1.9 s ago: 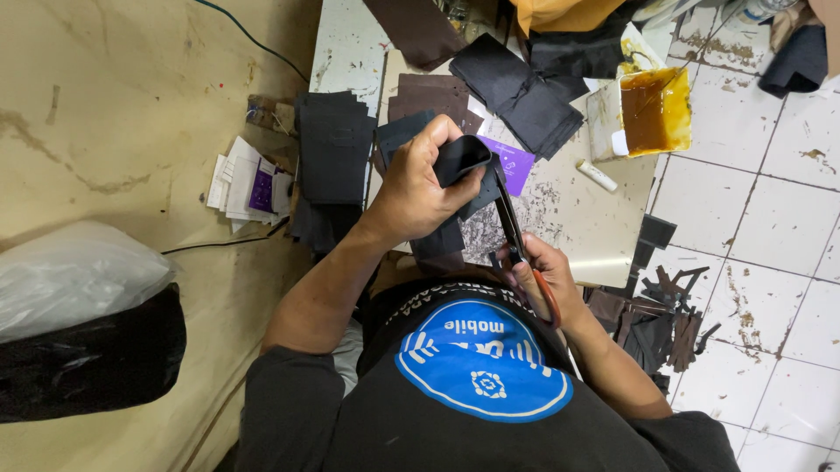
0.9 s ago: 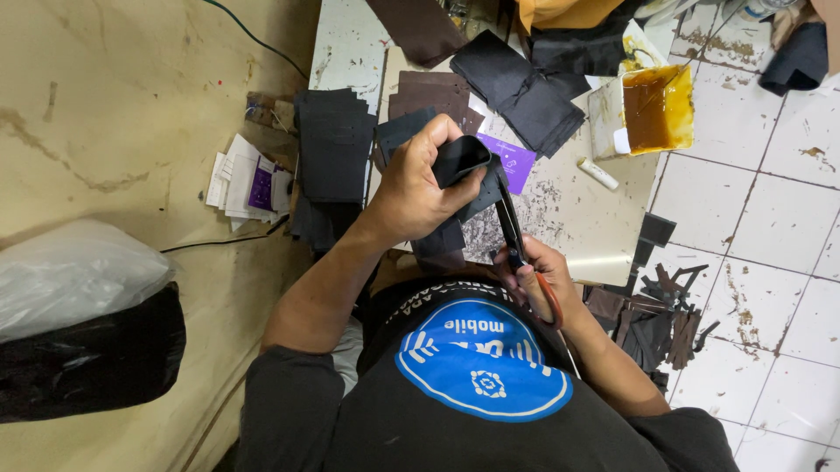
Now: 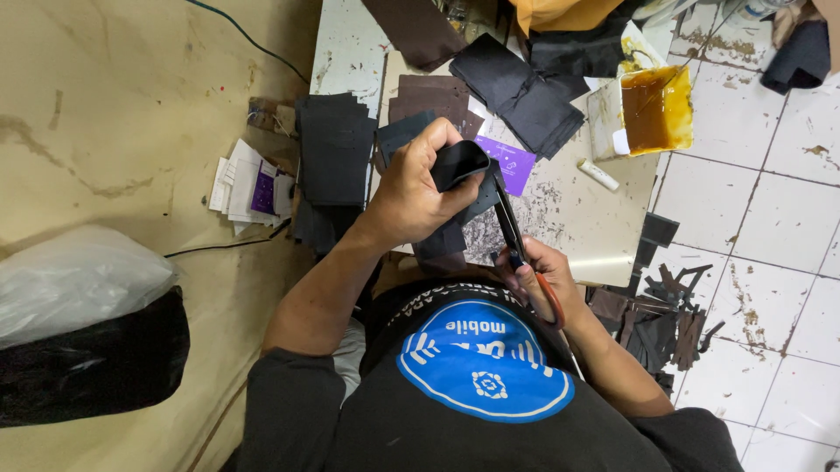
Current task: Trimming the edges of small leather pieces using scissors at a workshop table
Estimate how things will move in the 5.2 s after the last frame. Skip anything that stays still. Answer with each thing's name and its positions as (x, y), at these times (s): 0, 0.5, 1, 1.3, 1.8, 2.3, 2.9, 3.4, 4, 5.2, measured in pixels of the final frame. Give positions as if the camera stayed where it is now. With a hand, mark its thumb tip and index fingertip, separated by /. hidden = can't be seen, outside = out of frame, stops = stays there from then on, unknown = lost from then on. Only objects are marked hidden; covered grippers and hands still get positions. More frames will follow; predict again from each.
black leather piece: (465, 173) (466, 173) (467, 176) (466, 177) (468, 180) (469, 182) (487, 211) stops
left hand: (479, 179)/(465, 165) (483, 180)/(468, 165) (475, 186)/(465, 167) (475, 187)/(466, 168) (481, 188)/(469, 172) (484, 189)/(472, 176) (511, 185)/(498, 184) (510, 186)/(495, 187) (508, 187)/(494, 188) (508, 193)/(493, 191)

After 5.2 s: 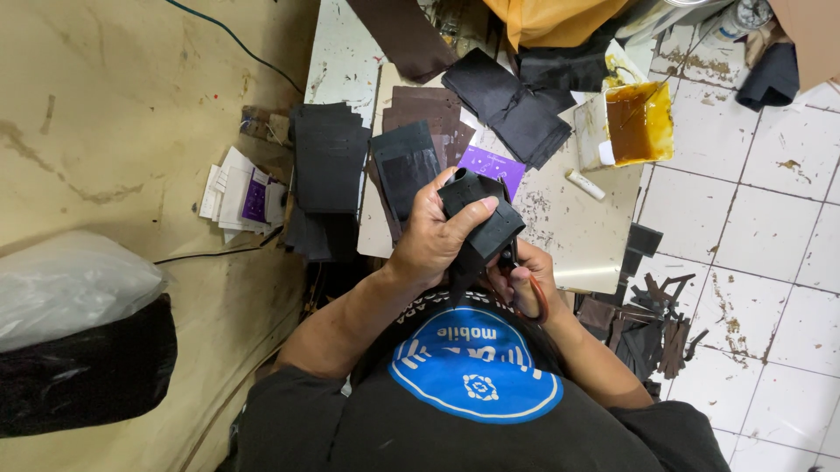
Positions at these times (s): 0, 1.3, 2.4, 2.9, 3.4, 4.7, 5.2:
red-handled scissors: (514, 265) (506, 220) (530, 203) (540, 194) (539, 201) (513, 261) (513, 261)
black leather piece: (482, 220) (328, 175) (326, 188) stops
black leather piece: (407, 168) (407, 168) (471, 174) (487, 190) (477, 215) (463, 190) (462, 187)
left hand: (504, 201)/(491, 199) (304, 165)/(292, 163) (468, 177)/(454, 174) (495, 196)/(493, 177) (498, 213)/(477, 198) (476, 183)/(454, 188) (477, 182)/(455, 191)
right hand: (523, 270)/(489, 263) (521, 218)/(488, 222) (475, 229)/(506, 191) (501, 204)/(518, 186) (504, 211)/(521, 194) (511, 271)/(495, 266) (510, 269)/(496, 266)

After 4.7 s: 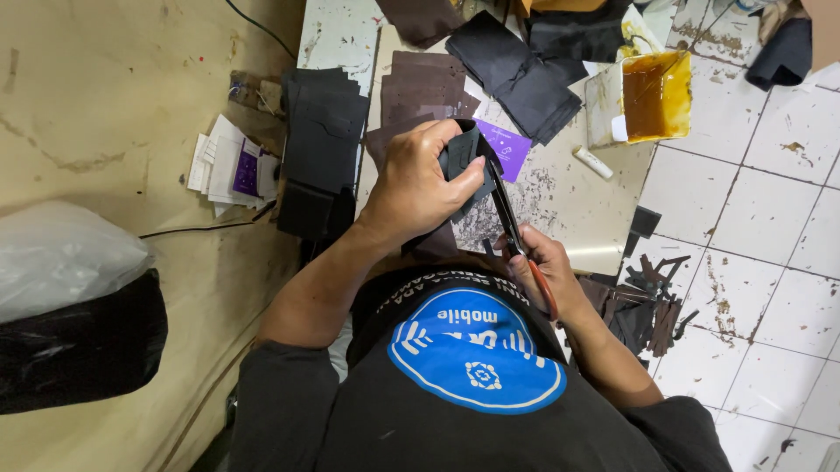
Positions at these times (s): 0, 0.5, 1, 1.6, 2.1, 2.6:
black leather piece: (467, 163) (465, 160) (463, 159) (462, 162) (472, 180) (474, 181)
left hand: (479, 156)/(456, 161) (481, 155)/(457, 165) (479, 157)/(452, 166) (478, 163)/(458, 168) (487, 175)/(481, 176) (488, 174)/(484, 175)

